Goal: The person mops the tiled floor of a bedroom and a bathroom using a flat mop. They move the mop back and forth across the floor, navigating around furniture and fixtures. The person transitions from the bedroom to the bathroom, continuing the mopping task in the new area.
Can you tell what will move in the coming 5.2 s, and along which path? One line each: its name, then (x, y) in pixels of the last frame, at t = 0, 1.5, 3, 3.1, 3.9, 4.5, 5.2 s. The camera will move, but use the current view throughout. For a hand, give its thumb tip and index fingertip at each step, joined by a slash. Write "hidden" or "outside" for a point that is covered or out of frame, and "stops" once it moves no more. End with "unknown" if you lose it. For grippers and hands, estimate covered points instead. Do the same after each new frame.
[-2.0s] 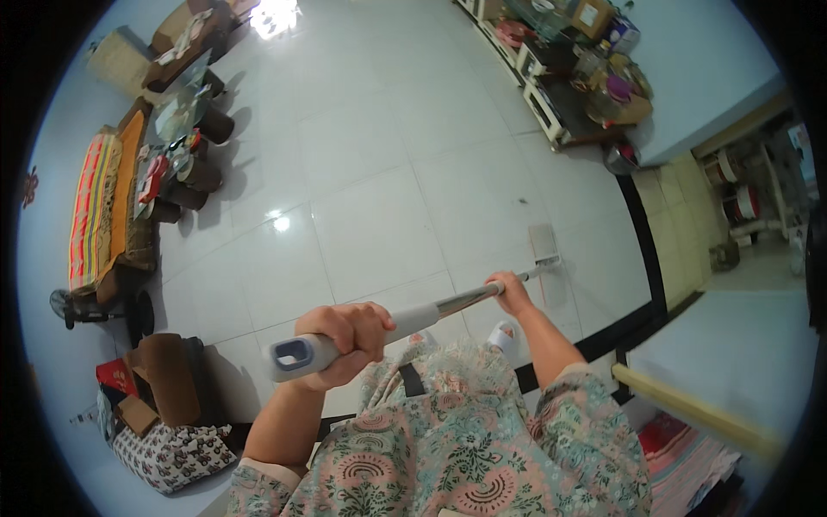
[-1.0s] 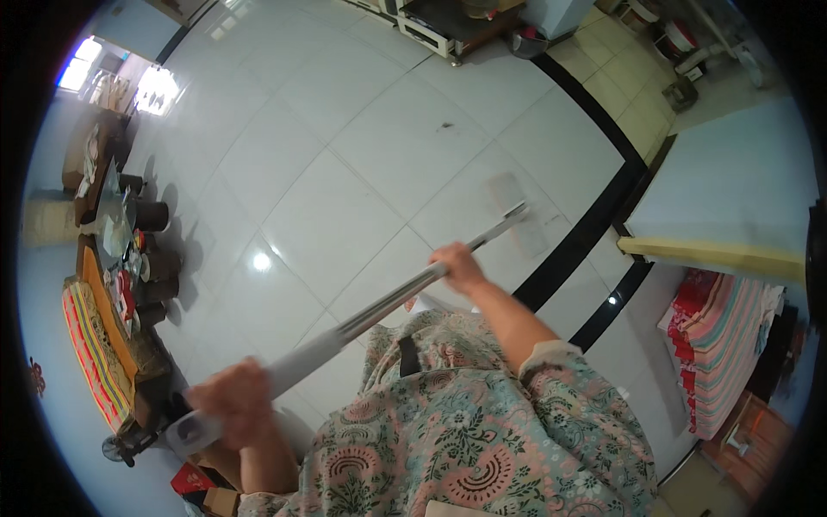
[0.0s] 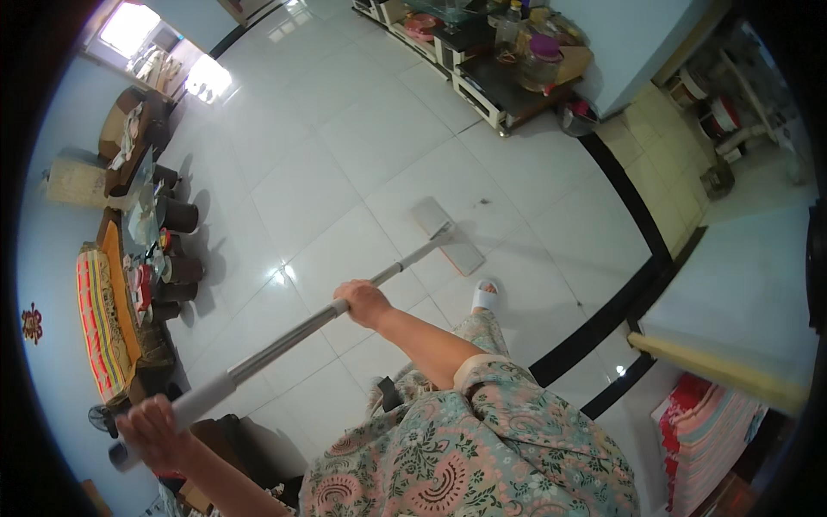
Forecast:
flat mop with steel pole and white grip: (310, 326) (322, 137) (444, 38) (451, 36) (561, 17) (570, 19) (650, 168)
left hand: (141, 442)/(145, 444) (181, 88)/(168, 97) outside outside outside outside (701, 118)/(705, 117)
right hand: (348, 301)/(342, 303) (394, 174)/(401, 167) (468, 84)/(466, 83) (471, 82)/(470, 81) (556, 77)/(557, 73) (569, 82)/(571, 80) (601, 216)/(605, 221)

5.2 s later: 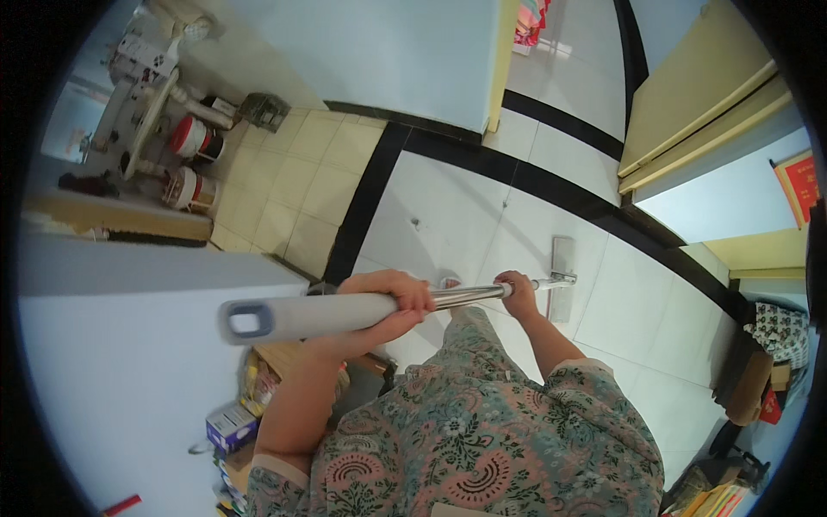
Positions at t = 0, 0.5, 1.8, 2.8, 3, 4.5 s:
flat mop with steel pole and white grip: (463, 296) (326, 206) (245, 211) (170, 255) (153, 243) (137, 191)
left hand: (416, 320)/(409, 317) (230, 196)/(218, 198) (148, 216)/(147, 212) (72, 306)/(69, 306) (66, 267)/(67, 276) (100, 175)/(98, 179)
right hand: (499, 289)/(500, 281) (380, 213)/(373, 207) (319, 208)/(312, 202) (250, 232)/(242, 230) (226, 220)/(218, 218) (168, 199)/(170, 200)

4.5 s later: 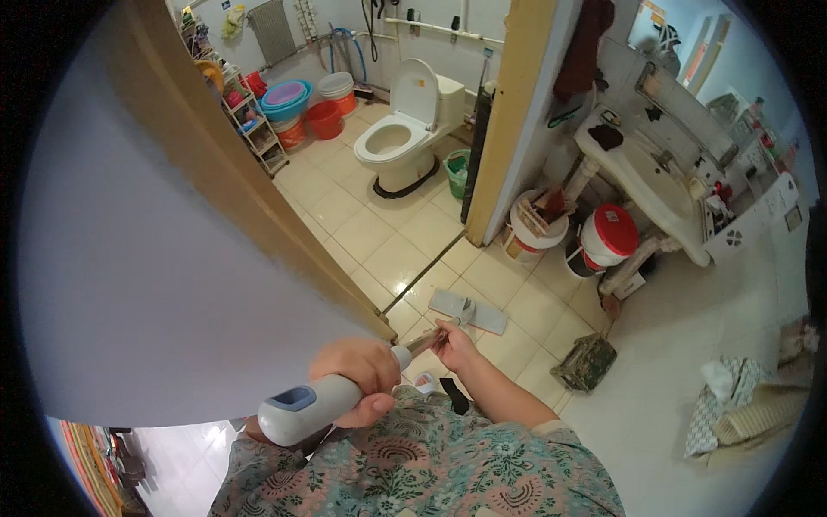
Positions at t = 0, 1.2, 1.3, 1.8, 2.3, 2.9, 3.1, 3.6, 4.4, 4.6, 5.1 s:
flat mop with steel pole and white grip: (416, 346) (402, 172) (388, 158) (348, 125) (320, 83) (306, 72) (311, 71) (311, 74) (290, 61) (303, 66) (301, 76)
left hand: (393, 397)/(374, 393) (465, 121)/(436, 119) (435, 97)/(410, 96) (369, 63)/(356, 61) (333, 39)/(324, 39) (280, 51)/(275, 54) (282, 54)/(278, 56) (286, 50)/(284, 51) (265, 38)/(261, 41) (279, 48)/(278, 49) (277, 54)/(276, 56)
right hand: (439, 322)/(436, 325) (385, 201)/(385, 204) (375, 193)/(377, 197) (342, 166)/(343, 168) (317, 117)/(317, 118) (324, 89)/(324, 90) (331, 87)/(331, 87) (330, 93)/(331, 97) (305, 80)/(306, 83) (318, 81)/(320, 84) (318, 92)/(328, 93)

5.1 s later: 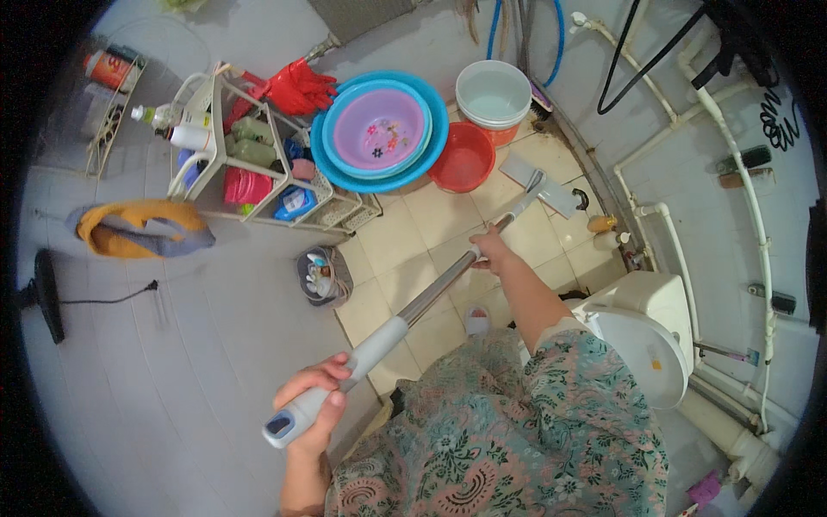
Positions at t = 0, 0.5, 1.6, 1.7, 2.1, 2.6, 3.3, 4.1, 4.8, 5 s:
flat mop with steel pole and white grip: (437, 287) (356, 446) (335, 504) outside (306, 479) (364, 412) (396, 304) (435, 182) (520, 131) (502, 110)
left hand: (341, 395)/(334, 383) outside unknown
right hand: (473, 242)/(495, 224) (389, 383)/(408, 355) (342, 457)/(346, 449) (328, 463)/(330, 458) (335, 420)/(348, 405) (409, 340)/(419, 332) (458, 253)/(459, 253) (478, 182)/(479, 184) (541, 166)/(539, 167) (522, 151)/(519, 151)

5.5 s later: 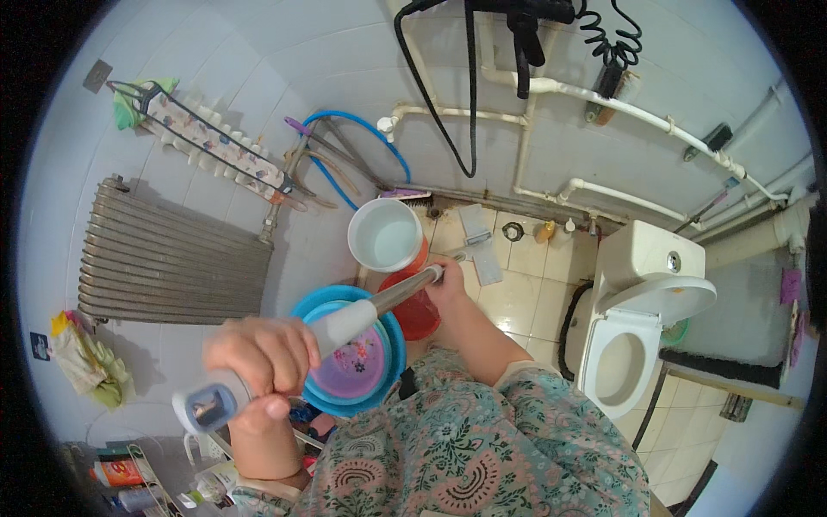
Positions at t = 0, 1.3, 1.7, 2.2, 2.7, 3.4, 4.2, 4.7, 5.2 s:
flat mop with steel pole and white grip: (403, 290) (484, 447) (538, 468) (491, 412) (477, 334) (442, 266) (434, 298) (446, 283) (410, 316)
left hand: (291, 421)/(261, 397) outside (543, 516)/(550, 507) (486, 476)/(473, 454) (465, 319)/(447, 281) (384, 249)/(345, 217) (294, 329)/(232, 278) (419, 419)/(391, 393) (284, 453)/(280, 431)
right hand: (438, 261)/(436, 263) (519, 419)/(515, 416) (547, 448)/(545, 448) (512, 391)/(509, 389) (505, 343)/(501, 342) (480, 264)/(476, 267) (463, 289)/(460, 290) (459, 254)/(457, 257) (442, 288)/(440, 291)

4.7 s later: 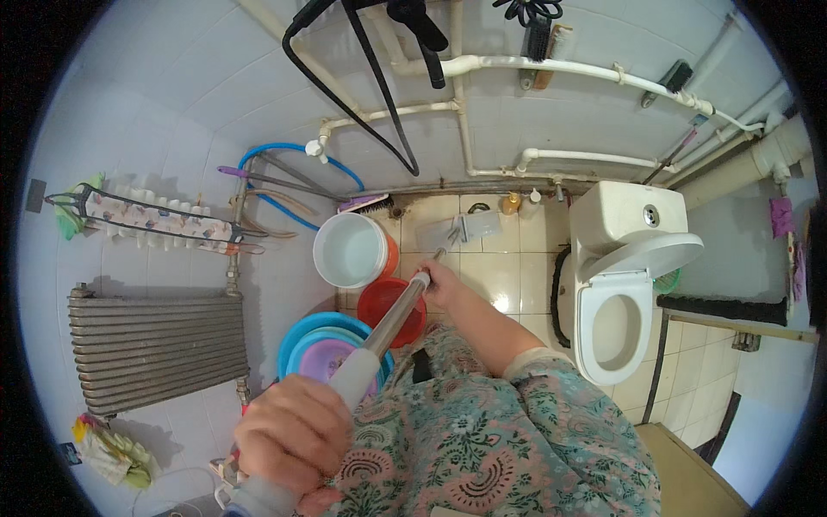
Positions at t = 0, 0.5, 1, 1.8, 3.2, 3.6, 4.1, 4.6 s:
flat mop with steel pole and white grip: (395, 315) (365, 359) (357, 333) (252, 329) (329, 281) (337, 313) (331, 375) (326, 393)
left hand: (346, 500)/(318, 482) outside (251, 475)/(247, 449) (213, 383)/(216, 369) (312, 270)/(314, 277) (231, 339)/(252, 351) (229, 417)/(243, 428) (219, 457)/(232, 461)
right hand: (418, 262)/(417, 265) (407, 302)/(406, 305) (401, 281)/(392, 294) (433, 27)/(444, 43) (499, 295)/(496, 304) (428, 265)/(417, 283) (403, 310)/(403, 312) (376, 335)/(394, 324)

